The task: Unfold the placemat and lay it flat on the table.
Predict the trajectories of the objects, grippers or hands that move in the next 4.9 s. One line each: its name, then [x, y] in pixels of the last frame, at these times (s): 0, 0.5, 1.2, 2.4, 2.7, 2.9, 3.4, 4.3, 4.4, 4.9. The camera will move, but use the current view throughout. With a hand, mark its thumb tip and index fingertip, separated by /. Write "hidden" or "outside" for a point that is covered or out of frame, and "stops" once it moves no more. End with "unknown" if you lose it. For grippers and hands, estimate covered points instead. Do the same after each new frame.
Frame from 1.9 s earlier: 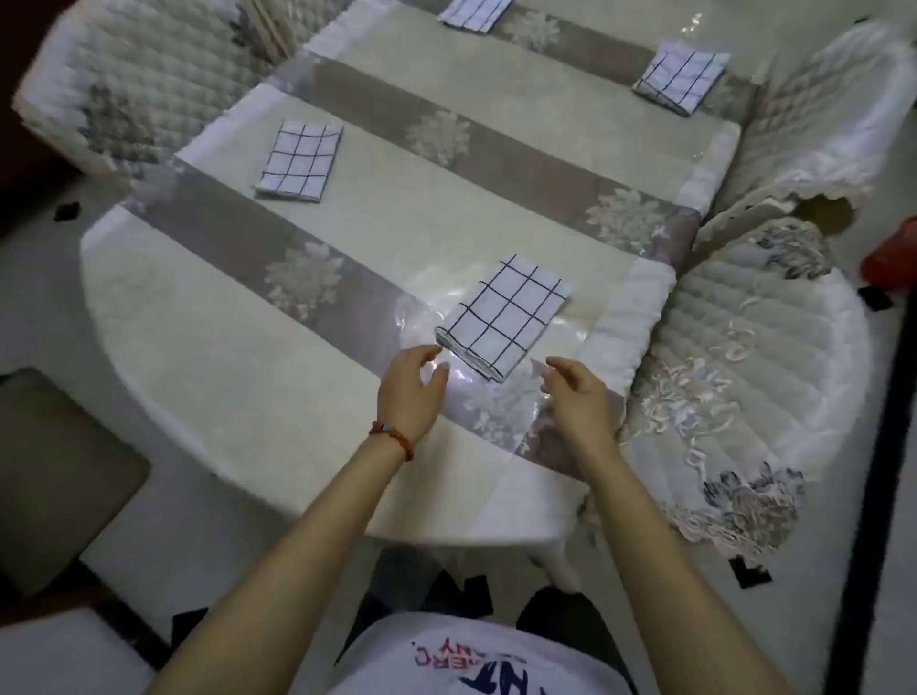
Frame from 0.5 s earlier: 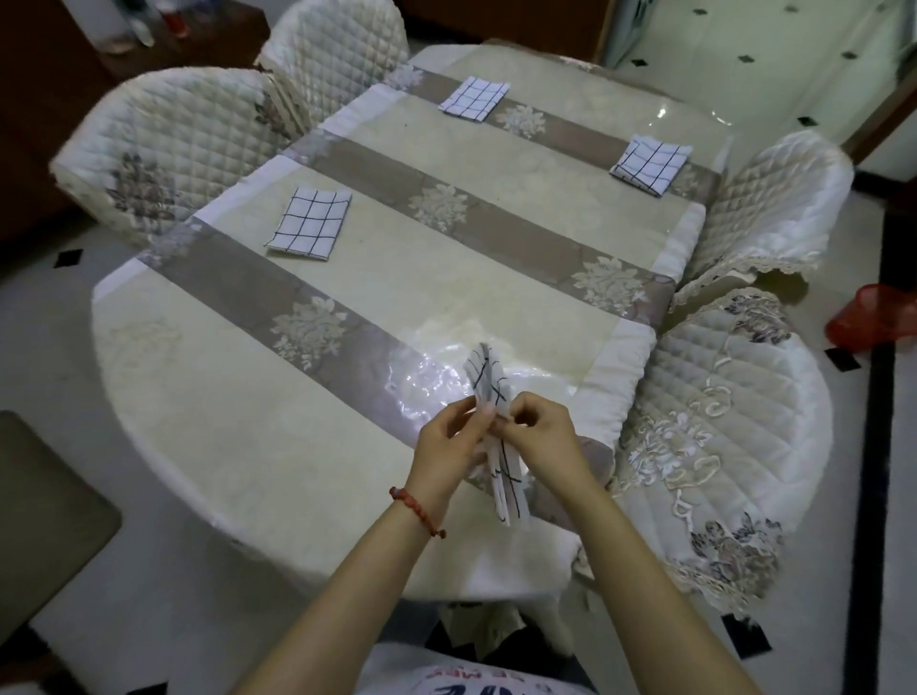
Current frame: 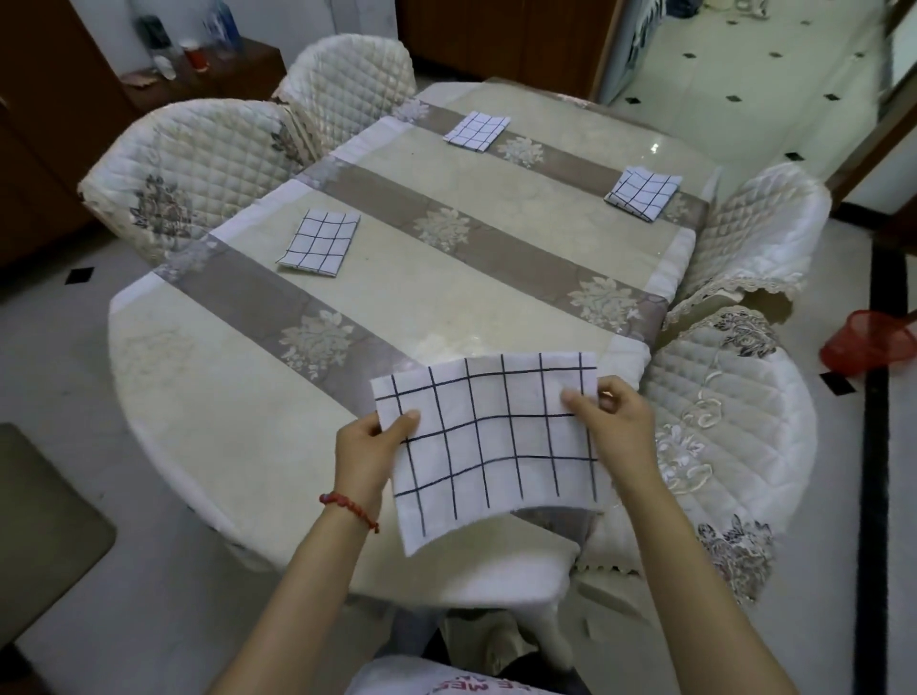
white grid-patterned placemat: [490, 441] [475, 473] [452, 451] [478, 416] [497, 455] [492, 501] [464, 507] [387, 239] [384, 224] [474, 221]
left hand: [414, 411]/[414, 421] [435, 423]/[438, 426] [466, 375]/[443, 402] [407, 321]/[366, 295] [504, 350]/[501, 366] [504, 358]/[505, 380] [468, 378]/[469, 391] [174, 153]/[179, 156] [151, 139]/[158, 144] [218, 260]/[218, 260]
right hand: [560, 390]/[578, 409] [565, 382]/[571, 366] [493, 458]/[477, 412] [579, 365]/[575, 364] [525, 362]/[538, 378] [498, 383]/[542, 409] [506, 371]/[531, 407] [545, 92]/[551, 118] [554, 68]/[555, 91] [636, 106]/[637, 110]

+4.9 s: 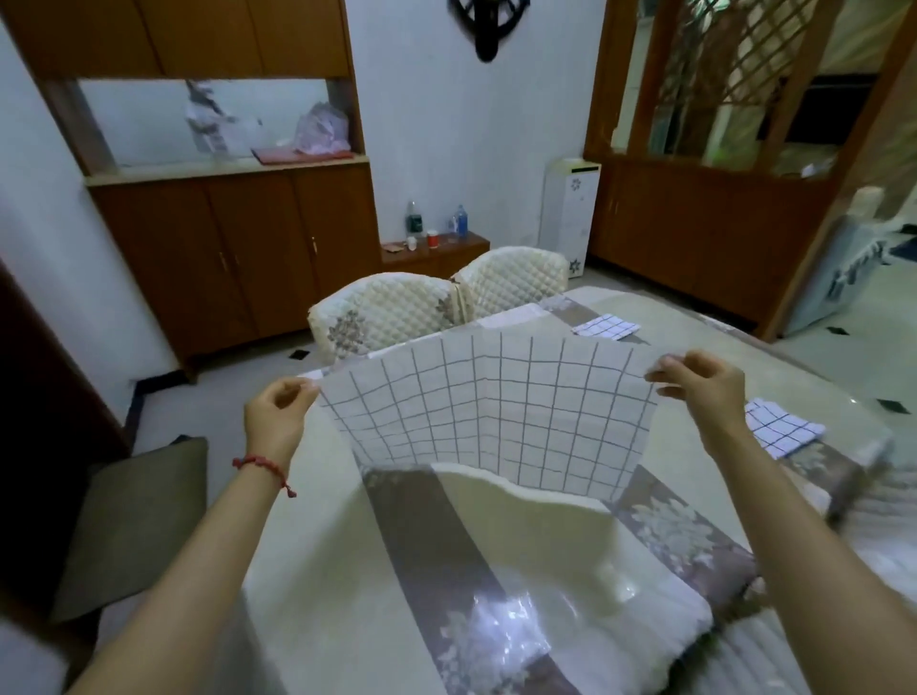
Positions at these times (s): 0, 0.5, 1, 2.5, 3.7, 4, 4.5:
white grid-patterned placemat: [484, 408] [512, 494] [511, 527] [524, 539] [510, 546] [506, 549] [512, 544]
left hand: [316, 383]/[316, 383] [356, 573]/[365, 578] [387, 655]/[387, 649] [401, 599]/[399, 608] [519, 543]/[494, 543] [519, 542]/[494, 544] [528, 540]/[504, 543]
right hand: [663, 356]/[658, 360] [692, 504]/[680, 499] [657, 536]/[653, 532] [616, 467]/[615, 467] [554, 420]/[553, 422] [568, 427]/[572, 433] [576, 439]/[584, 448]

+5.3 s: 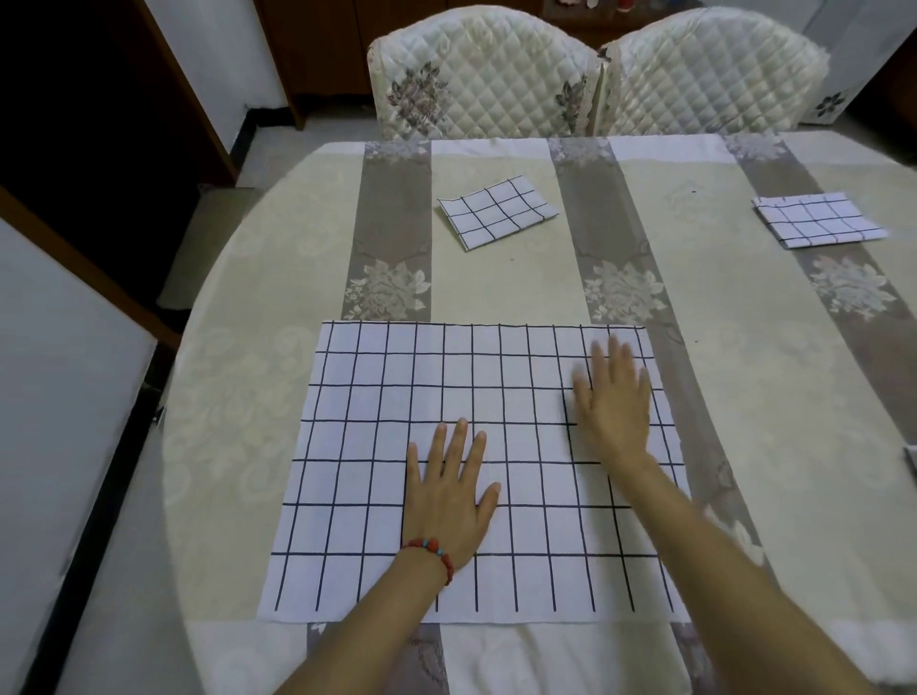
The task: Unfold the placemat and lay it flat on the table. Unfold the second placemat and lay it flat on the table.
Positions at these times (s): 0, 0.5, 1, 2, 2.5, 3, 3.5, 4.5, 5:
white grid-patterned placemat: [911, 459] [911, 459] [911, 459] [911, 459] [910, 493] [905, 446] outside outside outside
left hand: [492, 482]/[472, 446] [485, 416]/[450, 371] [459, 440]/[437, 389] [847, 521]/[821, 483] outside outside outside outside outside
right hand: [578, 374]/[595, 344] [616, 475]/[632, 435] [617, 476]/[635, 437] outside outside outside outside outside outside

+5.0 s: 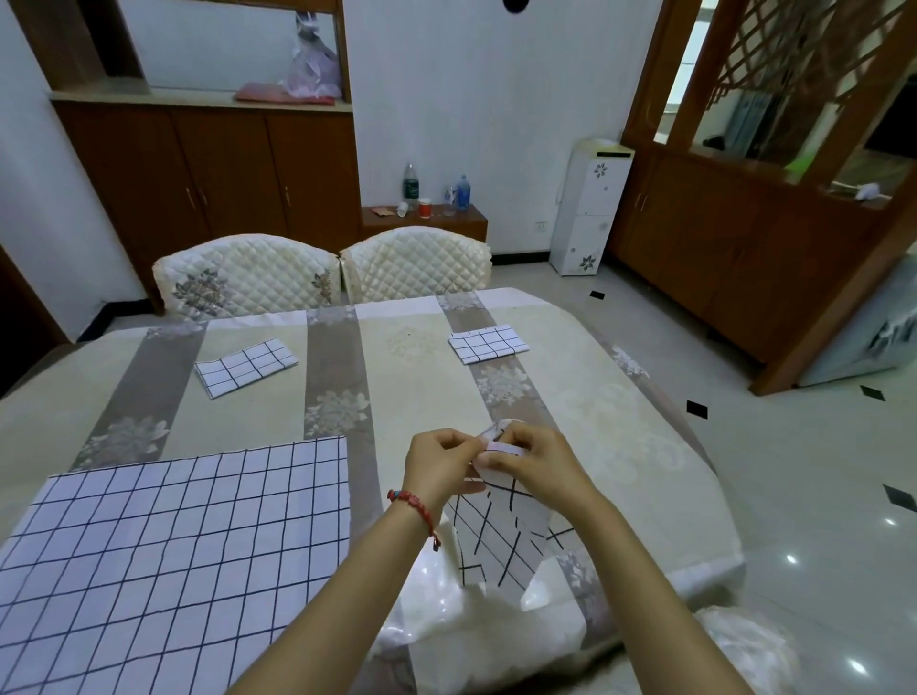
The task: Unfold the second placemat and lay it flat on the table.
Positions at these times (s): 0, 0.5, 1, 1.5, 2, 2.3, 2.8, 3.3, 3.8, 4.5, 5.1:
white grid-patterned placemat: [504, 516] [548, 438] [528, 421] [560, 425] [532, 402] [520, 386] [500, 446] [502, 489] [504, 493] [504, 495] [514, 501]
left hand: [481, 438]/[486, 449] [422, 414]/[432, 420] [331, 457]/[346, 465] [341, 424]/[362, 424] [340, 388]/[346, 391] [331, 367]/[336, 361] [352, 432]/[345, 421] [384, 469]/[377, 457] [470, 489]/[448, 458] [394, 499]/[363, 497] [394, 503]/[380, 510]
right hand: [477, 453]/[500, 462] [614, 394]/[610, 405] [686, 373]/[683, 377] [692, 346]/[687, 347] [676, 333]/[679, 335] [662, 307]/[660, 325] [597, 376]/[595, 380] [587, 419]/[590, 411] [513, 476]/[517, 444] [608, 458]/[622, 458] [622, 461]/[627, 468]

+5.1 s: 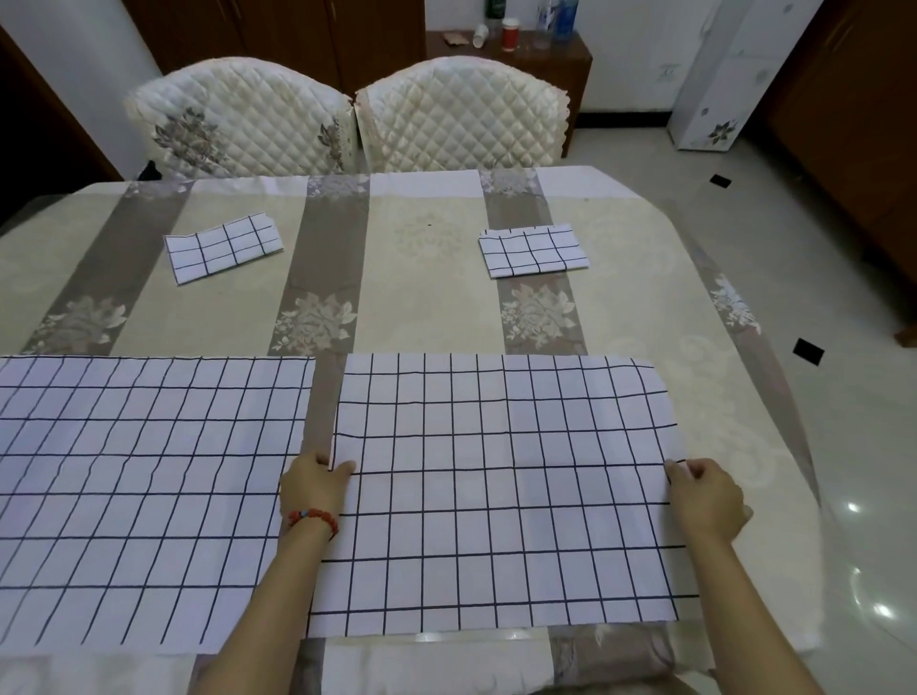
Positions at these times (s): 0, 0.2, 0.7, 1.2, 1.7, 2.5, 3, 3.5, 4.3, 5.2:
left hand: [351, 461]/[334, 466] [362, 457]/[330, 438] [467, 477]/[452, 452] [472, 479]/[451, 444] [511, 421]/[510, 383] [424, 500]/[402, 447] [623, 527]/[602, 478] outside outside/[891, 440] [775, 352]/[798, 347]
right hand: [676, 462]/[681, 471] [658, 457]/[686, 446] [555, 384]/[565, 357] [580, 465]/[599, 431] [608, 473]/[627, 442] [607, 475]/[627, 443] [831, 573]/[835, 532] outside outside [875, 272]/[858, 276]

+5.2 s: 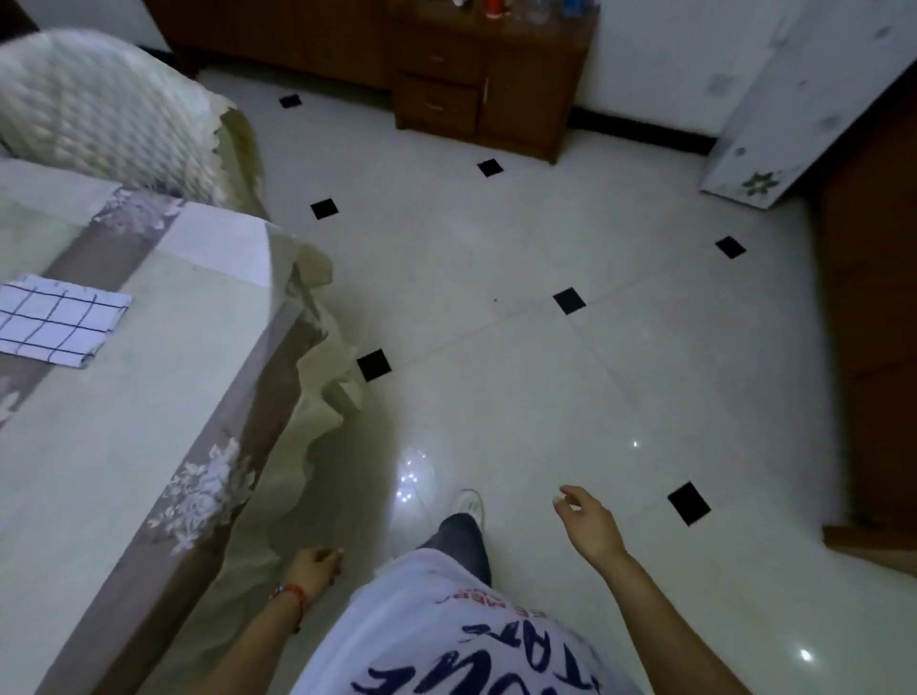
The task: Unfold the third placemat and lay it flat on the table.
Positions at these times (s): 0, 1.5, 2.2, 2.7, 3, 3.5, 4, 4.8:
white grid-patterned placemat: [57, 321] [57, 321] [43, 298] [50, 272] [48, 246] [43, 244] [75, 213] [41, 205]
left hand: [338, 555]/[343, 567] [97, 359]/[99, 354] [48, 333]/[34, 331] [53, 318]/[26, 339] [9, 226]/[3, 226] outside outside/[6, 196] outside
right hand: [555, 498]/[557, 489] [173, 243]/[163, 249] [105, 257]/[99, 266] [39, 243]/[58, 224] [8, 238]/[7, 235] [28, 158]/[53, 168] outside/[7, 179] outside

